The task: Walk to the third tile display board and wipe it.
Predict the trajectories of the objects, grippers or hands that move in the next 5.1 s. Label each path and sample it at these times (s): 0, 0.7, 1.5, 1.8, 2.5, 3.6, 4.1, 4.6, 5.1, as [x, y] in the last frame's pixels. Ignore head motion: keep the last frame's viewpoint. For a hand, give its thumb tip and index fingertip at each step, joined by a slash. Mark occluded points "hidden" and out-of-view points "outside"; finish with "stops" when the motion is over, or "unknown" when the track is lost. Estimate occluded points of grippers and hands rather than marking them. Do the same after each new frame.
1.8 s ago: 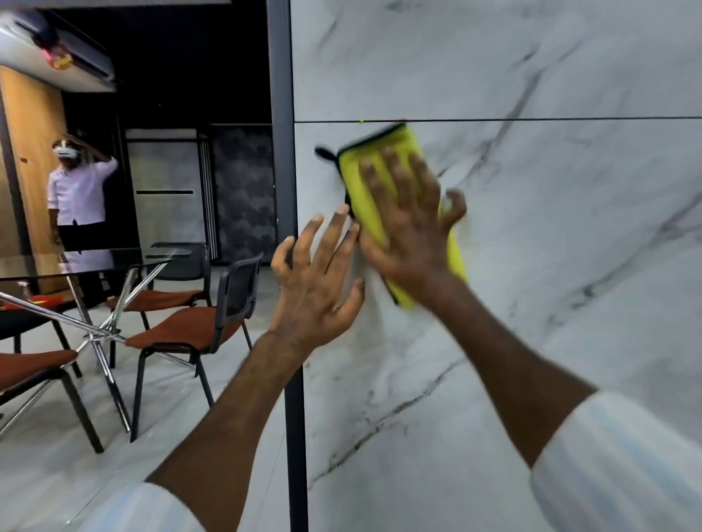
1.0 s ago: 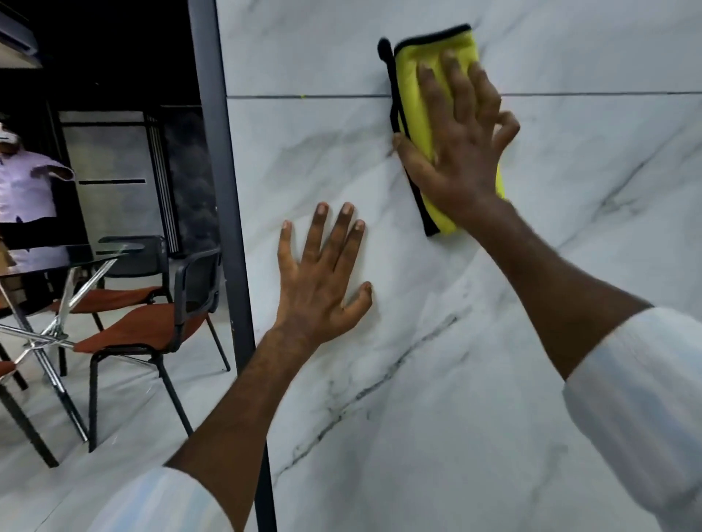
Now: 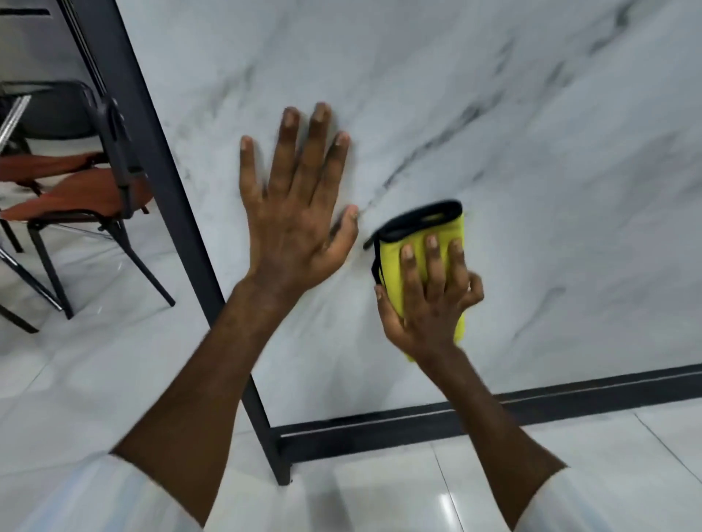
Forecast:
yellow cleaning cloth with black trim: [421, 276] [416, 379] [460, 380] [515, 261] [579, 29] [645, 68] [682, 24] [527, 328] [520, 353]
left hand: [344, 200]/[326, 135] [355, 339]/[348, 300] [427, 254]/[416, 208] [429, 259]/[420, 210] [432, 255]/[430, 199] [537, 92]/outside [529, 96]/outside [490, 269]/[496, 218] [488, 268]/[494, 223]
right hand: [382, 281]/[411, 242] [381, 388]/[408, 356] [421, 382]/[447, 347] [466, 274]/[513, 227] [509, 55]/outside [581, 57]/outside [608, 50]/outside [489, 339]/[517, 302] [485, 363]/[503, 322]

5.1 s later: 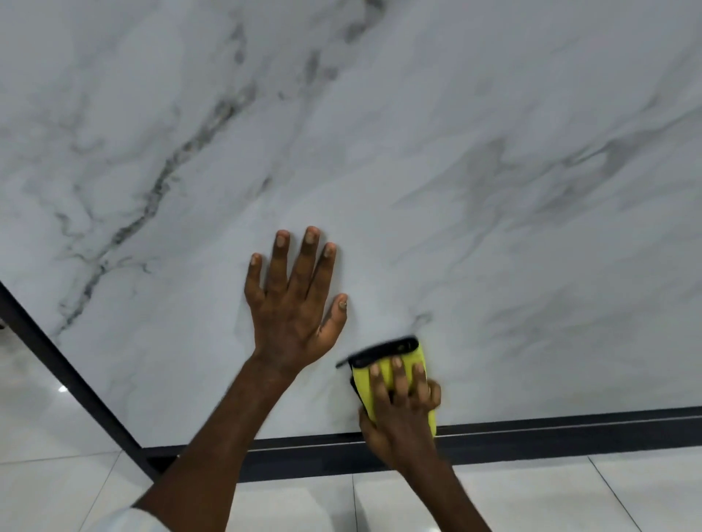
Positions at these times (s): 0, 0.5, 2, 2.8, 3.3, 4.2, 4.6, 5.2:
yellow cleaning cloth with black trim: [394, 386] [438, 414] [579, 36] [648, 148] outside [555, 357] [566, 396] [648, 265]
left hand: [338, 288]/[321, 238] [337, 287]/[317, 236] outside [526, 45]/outside [531, 30]/outside [479, 315]/[481, 271] [489, 307]/[487, 260] [553, 230]/[548, 176]
right hand: [359, 395]/[375, 349] [409, 422]/[417, 388] [504, 58]/outside [579, 139]/[642, 57] outside [504, 364]/[539, 322] [521, 401]/[557, 366] [588, 280]/[646, 227]

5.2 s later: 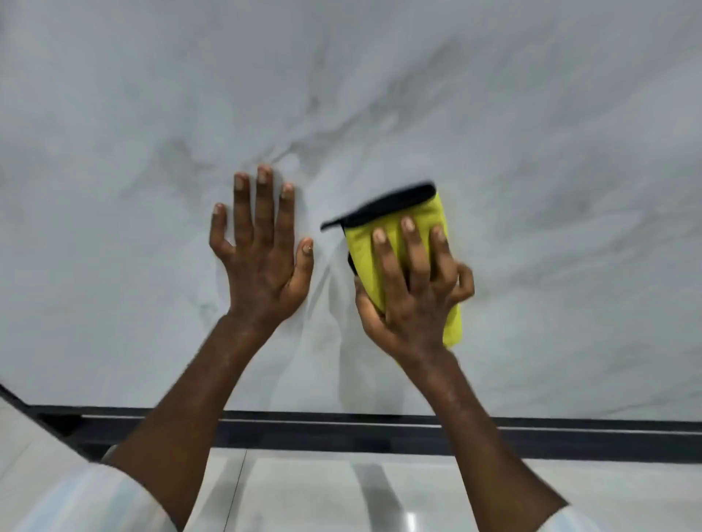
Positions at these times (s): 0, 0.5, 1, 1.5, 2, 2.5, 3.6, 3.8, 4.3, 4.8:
yellow cleaning cloth with black trim: [404, 269] outside outside outside [525, 242] [539, 214] [545, 403] [593, 323] [605, 376] [596, 340]
left hand: [299, 230]/[273, 177] [273, 78]/outside outside outside [438, 128]/[437, 25] [440, 129]/[428, 34] [476, 271]/[457, 223] [493, 281]/[502, 228] [494, 284]/[494, 235] [490, 284]/[495, 238]
right hand: [362, 281]/[382, 230] outside outside outside [468, 247]/[503, 185] [483, 209]/[542, 153] [495, 387]/[537, 363] [541, 330]/[602, 297] [547, 363]/[595, 335] [543, 329]/[589, 293]

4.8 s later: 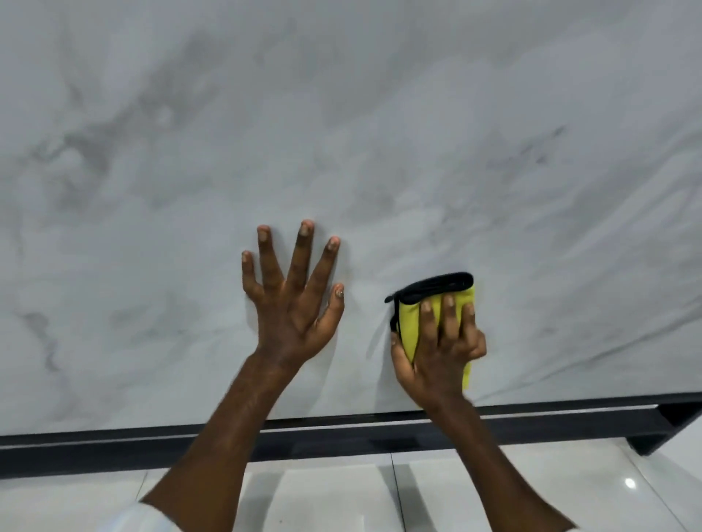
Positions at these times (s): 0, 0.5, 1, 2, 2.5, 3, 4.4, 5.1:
yellow cleaning cloth with black trim: [434, 329] [398, 197] outside outside [689, 22] [627, 106] [530, 347] [606, 359]
left hand: [330, 279]/[326, 233] [286, 126]/[257, 51] [283, 100]/[258, 4] outside [498, 83]/outside [479, 142]/[471, 57] [447, 328]/[450, 290] [449, 328]/[447, 289]
right hand: [394, 322]/[425, 285] [352, 207]/[365, 146] outside outside [618, 6]/outside [561, 120]/[633, 48] [491, 353]/[521, 322] [555, 356]/[611, 332]

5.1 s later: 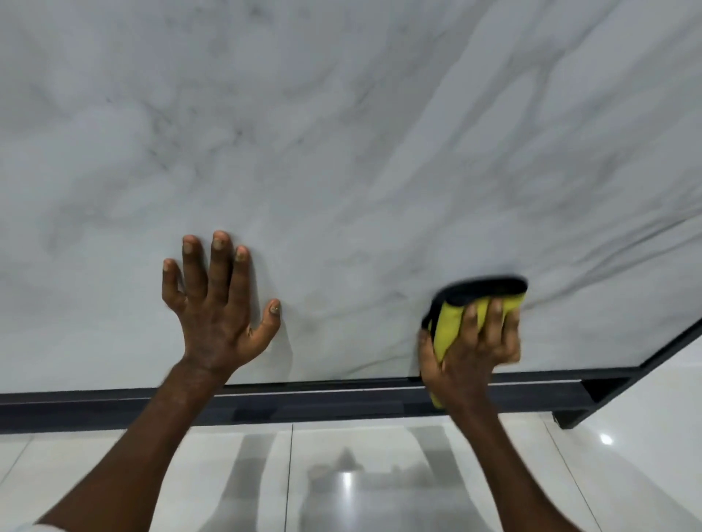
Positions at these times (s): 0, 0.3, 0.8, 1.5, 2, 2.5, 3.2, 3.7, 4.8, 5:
yellow cleaning cloth with black trim: [472, 331] [428, 347] [407, 249] [327, 86] hidden hidden hidden outside hidden outside
left hand: [273, 291]/[236, 240] [271, 291]/[235, 240] [167, 39]/outside outside unknown
right hand: [423, 326]/[475, 299] [386, 339]/[420, 292] [359, 257]/[378, 189] [258, 105]/outside unknown

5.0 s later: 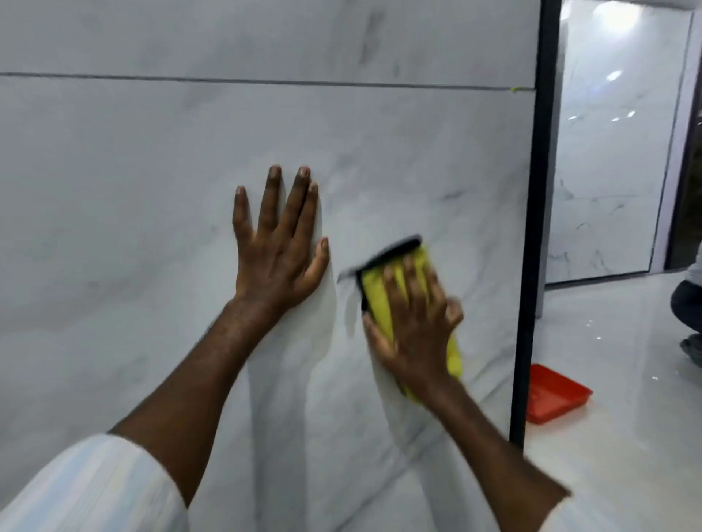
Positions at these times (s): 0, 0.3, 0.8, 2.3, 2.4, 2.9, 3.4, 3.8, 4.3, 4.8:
yellow cleaning cloth with black trim: [410, 318] [389, 369] [385, 436] outside [414, 527] [443, 526] [439, 329] [442, 274] [473, 207] [514, 164]
left hand: [318, 231]/[303, 177] [303, 364]/[289, 317] [313, 435]/[289, 398] [343, 445]/[330, 401] [356, 442]/[342, 398] [358, 443]/[339, 402] [355, 302]/[340, 251] [375, 256]/[370, 208] [411, 238]/[403, 183] [418, 260]/[415, 205]
right hand: [371, 314]/[393, 268] [347, 362]/[362, 313] [351, 439]/[372, 405] outside/[404, 501] [378, 516]/[407, 481] [409, 522]/[433, 488] [400, 317]/[433, 275] [402, 258]/[436, 213] [436, 197]/[472, 150] [478, 142]/[510, 94]

